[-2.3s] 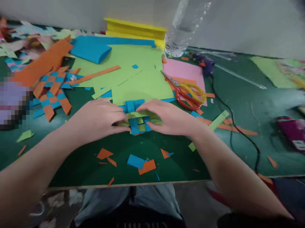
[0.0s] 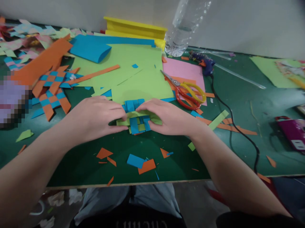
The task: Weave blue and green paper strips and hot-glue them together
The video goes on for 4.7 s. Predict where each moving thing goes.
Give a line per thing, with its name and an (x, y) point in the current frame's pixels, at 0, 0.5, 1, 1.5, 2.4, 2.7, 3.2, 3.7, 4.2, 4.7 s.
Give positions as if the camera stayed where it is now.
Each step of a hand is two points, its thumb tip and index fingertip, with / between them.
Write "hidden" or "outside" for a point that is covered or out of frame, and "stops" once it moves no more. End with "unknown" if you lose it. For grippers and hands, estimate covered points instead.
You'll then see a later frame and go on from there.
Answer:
left hand: (128, 126)/(119, 123) (121, 127)/(120, 123) (114, 127)/(112, 126) (126, 131)/(126, 121) (132, 124)/(139, 116) (131, 128)/(129, 123) (130, 128)/(125, 125) (130, 128)/(126, 126) (128, 129)/(123, 127) (128, 127)/(124, 126)
right hand: (149, 121)/(136, 114) (149, 121)/(136, 114) (149, 121)/(137, 114) (150, 121)/(137, 114) (152, 122)/(137, 114) (151, 121)/(137, 114) (141, 127)/(134, 112) (139, 131)/(132, 111) stops

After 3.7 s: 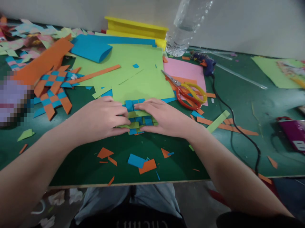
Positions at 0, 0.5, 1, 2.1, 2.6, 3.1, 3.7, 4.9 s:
left hand: (131, 128)/(127, 126) (129, 129)/(124, 126) (128, 127)/(125, 126) (130, 126)/(128, 123) (133, 124)/(127, 121) (135, 130)/(127, 124) (133, 131)/(129, 127) (134, 135)/(133, 126)
right hand: (139, 131)/(133, 111) (140, 130)/(133, 110) (140, 130)/(132, 110) (140, 130)/(132, 111) (140, 131)/(132, 111) (141, 130)/(133, 110) (149, 124)/(133, 110) (148, 125)/(136, 104)

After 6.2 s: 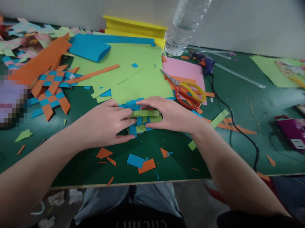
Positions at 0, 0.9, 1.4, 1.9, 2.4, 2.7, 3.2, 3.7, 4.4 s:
left hand: (135, 134)/(133, 123) (125, 112)/(110, 123) (127, 111)/(117, 119) (130, 119)/(122, 119) (131, 120)/(121, 121) (133, 120)/(122, 121) (133, 120)/(125, 123) (129, 122)/(125, 122) (127, 124)/(125, 126)

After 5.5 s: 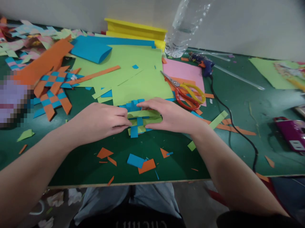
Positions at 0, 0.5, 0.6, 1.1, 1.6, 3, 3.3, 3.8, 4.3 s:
left hand: (128, 124)/(127, 127) (134, 134)/(130, 127) (134, 136)/(130, 127) (137, 135)/(130, 127) (128, 110)/(131, 108) (130, 114)/(128, 109) (135, 120)/(133, 103) (138, 132)/(136, 103) (137, 128)/(137, 105)
right hand: (145, 126)/(134, 107) (146, 126)/(134, 108) (146, 125)/(134, 107) (141, 126)/(135, 104) (134, 135)/(130, 100) (129, 138)/(128, 106) (138, 117)/(135, 102) (144, 117)/(148, 111) (146, 118)/(144, 110)

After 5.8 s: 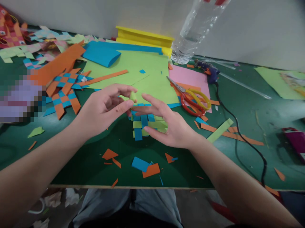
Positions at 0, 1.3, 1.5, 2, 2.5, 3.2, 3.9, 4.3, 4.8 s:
left hand: (134, 102)/(137, 93) (128, 107)/(129, 109) (129, 109)/(129, 111) (129, 112)/(129, 110) (129, 113)/(126, 114) (135, 114)/(129, 118) (132, 114)/(127, 116) (130, 115)/(127, 118) (131, 115)/(127, 119)
right hand: (147, 128)/(138, 95) (145, 122)/(138, 111) stops

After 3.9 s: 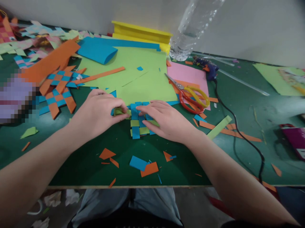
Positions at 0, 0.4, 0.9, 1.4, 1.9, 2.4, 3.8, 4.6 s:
left hand: (129, 112)/(125, 115) (127, 114)/(124, 117) (129, 113)/(125, 117) (128, 114)/(125, 117) (133, 116)/(126, 119) (134, 114)/(126, 118) (134, 114)/(129, 119) (132, 113)/(127, 117)

